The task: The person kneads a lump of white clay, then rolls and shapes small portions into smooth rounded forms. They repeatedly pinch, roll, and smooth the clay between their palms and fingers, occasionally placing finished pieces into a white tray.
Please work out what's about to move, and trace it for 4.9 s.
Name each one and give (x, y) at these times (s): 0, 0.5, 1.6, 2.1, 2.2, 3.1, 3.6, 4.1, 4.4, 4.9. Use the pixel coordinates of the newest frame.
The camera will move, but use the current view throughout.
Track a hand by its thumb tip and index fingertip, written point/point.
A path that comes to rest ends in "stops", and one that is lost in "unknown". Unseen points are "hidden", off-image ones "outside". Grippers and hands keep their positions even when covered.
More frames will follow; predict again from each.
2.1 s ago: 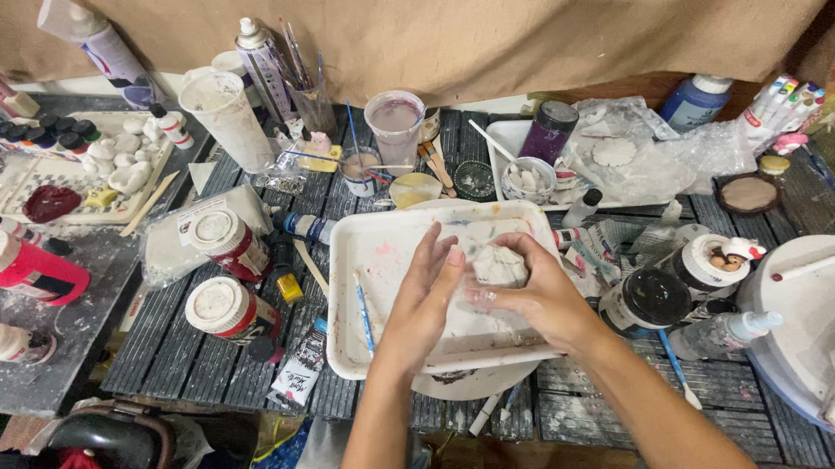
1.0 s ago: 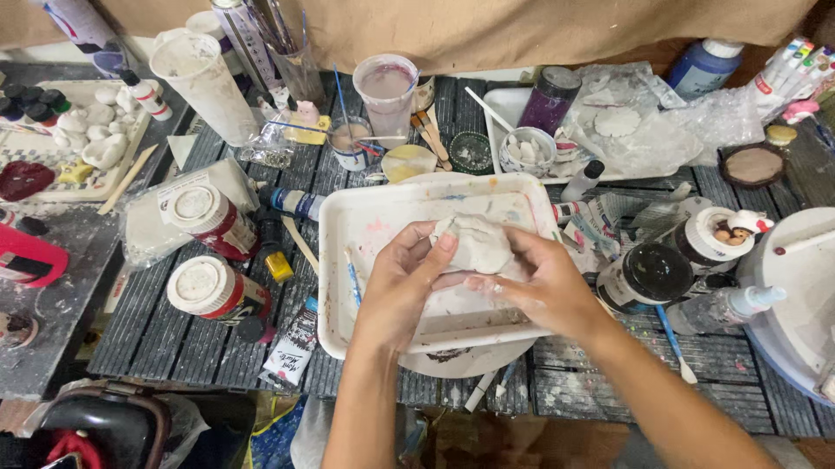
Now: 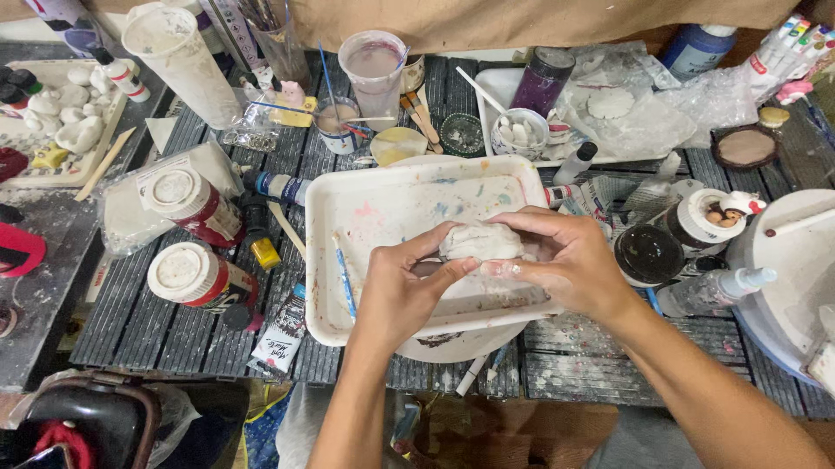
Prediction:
large lump of white clay: (481, 242) (479, 237) (502, 242) (480, 236) (478, 233) (468, 302) (474, 319) (465, 305) (469, 298) (484, 294)
left hand: (472, 264)/(460, 225) (470, 260)/(452, 232) (477, 292)/(468, 215) (484, 266)/(471, 205) (475, 238)/(458, 184) (448, 249)/(471, 284) (449, 248)/(514, 203) (426, 245)/(499, 246) (419, 237)/(503, 258) (425, 213)/(501, 221)
right hand: (497, 271)/(489, 220) (493, 263)/(489, 219) (479, 230)/(472, 230) (496, 223)/(465, 224) (497, 210)/(467, 214) (485, 206)/(419, 246) (472, 228)/(385, 257) (482, 207)/(437, 258) (489, 211)/(429, 266) (498, 184)/(442, 251)

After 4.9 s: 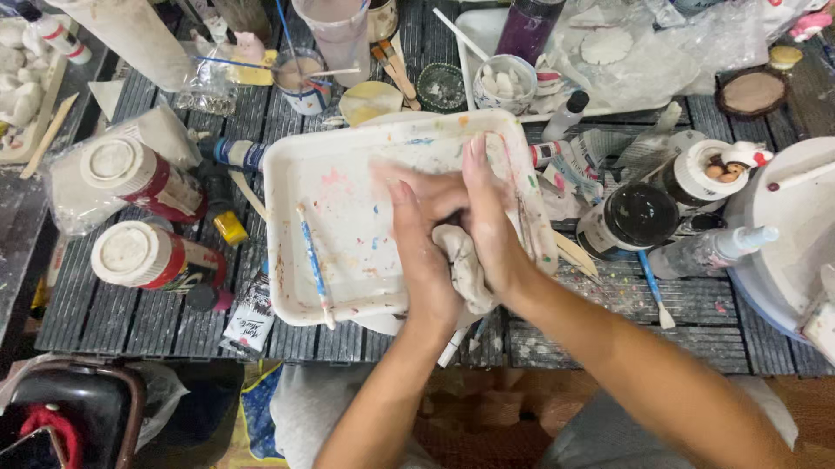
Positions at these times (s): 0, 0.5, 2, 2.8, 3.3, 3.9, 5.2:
large lump of white clay: (465, 267) (431, 203) (500, 207) (510, 232) (487, 232) (486, 254) (426, 238)
left hand: (396, 182)/(483, 187) (341, 169)/(416, 147) (486, 238)/(478, 188) (483, 250)/(472, 212) (489, 267)/(486, 224) (472, 266)/(479, 236) (427, 246)/(432, 217)
right hand: (478, 146)/(421, 221) (420, 246)/(436, 169) (517, 244)/(510, 202) (502, 260)/(511, 217) (516, 260)/(505, 218) (529, 276)/(516, 228) (529, 242)/(527, 220)

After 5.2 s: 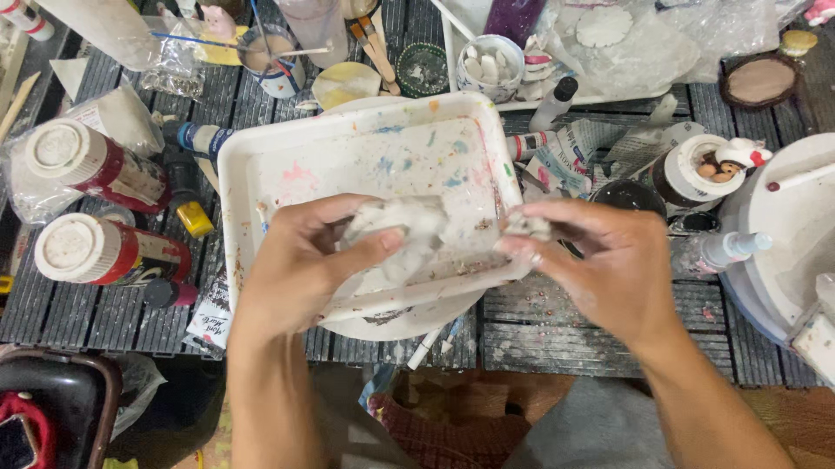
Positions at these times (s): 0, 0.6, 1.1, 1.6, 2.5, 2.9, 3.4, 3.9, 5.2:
large lump of white clay: (395, 234) (391, 209) (377, 213) stops
small piece of white clay: (527, 227) (498, 224) (474, 230) (475, 230) (498, 254) (508, 248) (503, 258) (495, 236) hidden
left hand: (398, 243)/(404, 211) (393, 211)/(372, 181) (482, 254)/(481, 227) (493, 253)/(479, 212) (506, 281)/(502, 244) (517, 273)/(514, 245) (497, 264)/(500, 239) (505, 260)/(503, 220) (373, 199)/(454, 135)
right hand: (509, 239)/(507, 216) (496, 246)/(485, 202) (481, 250)/(481, 209) (488, 266)/(487, 200) (503, 276)/(500, 232) (510, 264)/(512, 224) (508, 264)/(513, 233) (501, 261)/(517, 224) (381, 295)/(421, 81)

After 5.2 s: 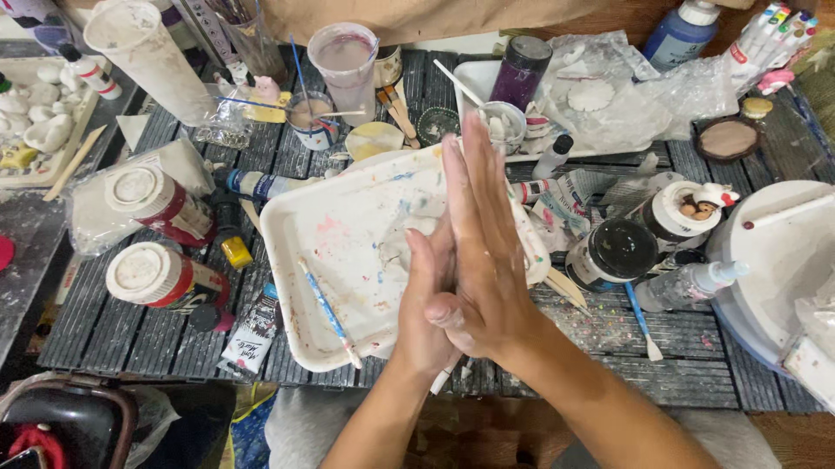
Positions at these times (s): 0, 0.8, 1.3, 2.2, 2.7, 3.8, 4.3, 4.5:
left hand: (407, 229)/(471, 179) (415, 236)/(444, 170) (419, 263)/(497, 189) (389, 247)/(480, 182) (380, 300)/(450, 172) (410, 238)/(503, 181) (435, 256)/(498, 189) (433, 243)/(514, 213)
right hand: (426, 301)/(452, 135) (449, 402)/(464, 201) (480, 354)/(483, 153) (413, 373)/(434, 181) (402, 388)/(415, 189) (405, 401)/(439, 221) (421, 448)/(441, 256) (437, 346)/(472, 177)

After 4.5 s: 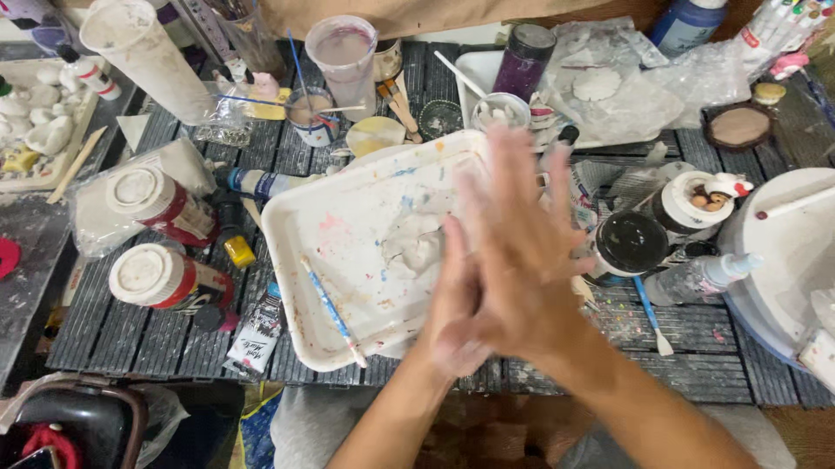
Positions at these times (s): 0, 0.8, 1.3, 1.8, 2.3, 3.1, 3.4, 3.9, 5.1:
small piece of white clay: hidden (482, 282) (521, 291) (542, 314) (539, 309) (544, 295) (552, 299) (548, 308) (535, 310)
left hand: (436, 240)/(519, 207) (471, 222)/(522, 200) (524, 255)/(554, 256) (534, 332)/(552, 306) (526, 305)/(559, 312) (536, 317)/(537, 282) (537, 299)/(549, 281) (537, 296)/(544, 285) (531, 317)/(534, 295)
right hand: (442, 344)/(474, 171) (514, 282)/(540, 185) (510, 318)/(527, 269) (526, 338)/(539, 282) (534, 329)/(553, 274) (533, 310)/(552, 263) (530, 318)/(556, 269) (531, 330)/(557, 274) (532, 339)/(534, 281)

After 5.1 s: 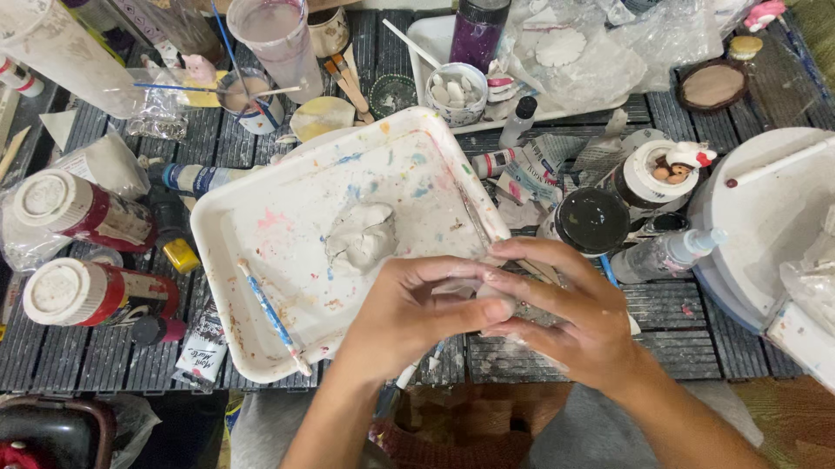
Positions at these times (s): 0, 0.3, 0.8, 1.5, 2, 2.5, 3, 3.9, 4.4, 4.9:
small piece of white clay: (496, 301) (506, 295) (510, 295) (507, 325) (507, 314) (507, 312) (504, 312) (507, 298) (505, 289) (512, 312)
left hand: (491, 309)/(497, 284) (475, 297)/(490, 274) (481, 297)/(500, 266) (500, 328)/(497, 247) (510, 335)/(499, 246) (516, 327)/(521, 309) (517, 325)/(518, 310) (512, 316)/(517, 297) (512, 310)/(517, 297) (489, 298)/(509, 292)
right hand: (495, 330)/(492, 272) (520, 319)/(522, 265) (525, 313)/(527, 272) (493, 343)/(504, 292) (494, 336)/(503, 288) (494, 341)/(498, 292) (493, 335)/(493, 291) (489, 316)/(505, 278) (494, 305)/(506, 275) (497, 335)/(511, 287)

